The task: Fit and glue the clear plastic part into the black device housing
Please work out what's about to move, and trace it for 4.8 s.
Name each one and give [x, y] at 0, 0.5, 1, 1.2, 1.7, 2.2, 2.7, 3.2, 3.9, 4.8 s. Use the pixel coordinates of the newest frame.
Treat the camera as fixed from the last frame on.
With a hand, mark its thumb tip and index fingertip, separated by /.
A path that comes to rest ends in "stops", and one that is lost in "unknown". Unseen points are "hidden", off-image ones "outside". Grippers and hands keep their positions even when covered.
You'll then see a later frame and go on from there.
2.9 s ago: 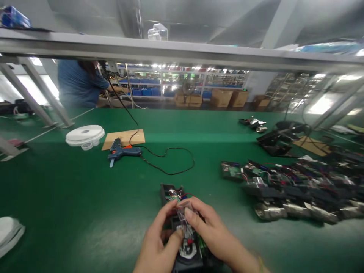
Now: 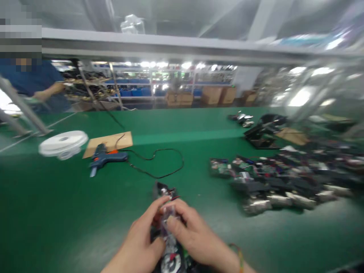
black device housing: [173, 250] [174, 245] [175, 240] [169, 246] stops

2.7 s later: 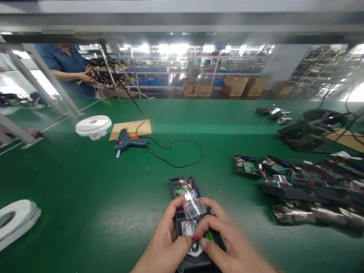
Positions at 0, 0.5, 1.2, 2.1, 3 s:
left hand: [196, 239]/[190, 200] [195, 239]/[191, 199] [199, 233]/[191, 199] [197, 238]/[190, 198] [185, 234]/[189, 196]
right hand: [199, 237]/[196, 240] [200, 239]/[196, 244] [201, 236]/[196, 241] [201, 234]/[194, 226] [203, 237]/[184, 225]

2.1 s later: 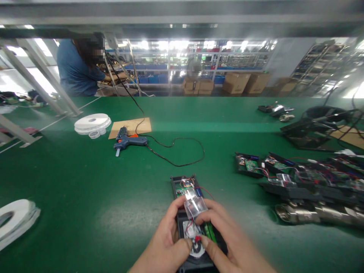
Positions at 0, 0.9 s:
left hand: [199, 239]/[192, 197] [186, 235]/[190, 195]
right hand: [203, 235]/[195, 226] [205, 238]/[186, 226]

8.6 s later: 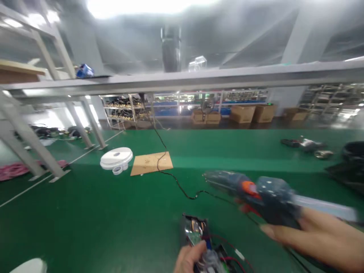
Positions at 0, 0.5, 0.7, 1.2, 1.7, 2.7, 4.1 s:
blue hot glue gun: [263, 196] [151, 177] [150, 177] [153, 177] stops
right hand: [241, 206]/[237, 201] [153, 179]/[152, 174] [155, 182]/[151, 172] outside/[204, 266] outside outside outside

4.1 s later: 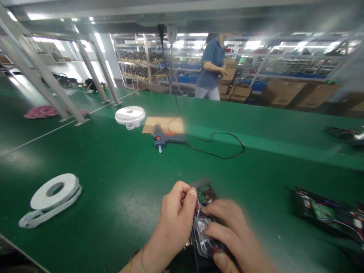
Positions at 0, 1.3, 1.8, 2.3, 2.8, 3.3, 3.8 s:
black device housing: [205, 234] [206, 236] [212, 236] [214, 243] [201, 243] [218, 254] [219, 256]
clear plastic part: [205, 234] [207, 233] [208, 233] [208, 239] [196, 242] [213, 251] [215, 253]
left hand: [194, 188]/[194, 201] [203, 206]/[199, 204] [206, 220]/[199, 204] [215, 223]/[197, 207] [200, 204]/[188, 199] [228, 214]/[208, 214] [227, 214]/[210, 216]
right hand: [213, 262]/[202, 233] [208, 251]/[202, 231] [232, 237]/[224, 211] [224, 247]/[217, 207] [208, 254]/[212, 214] outside/[221, 225] outside/[223, 226]

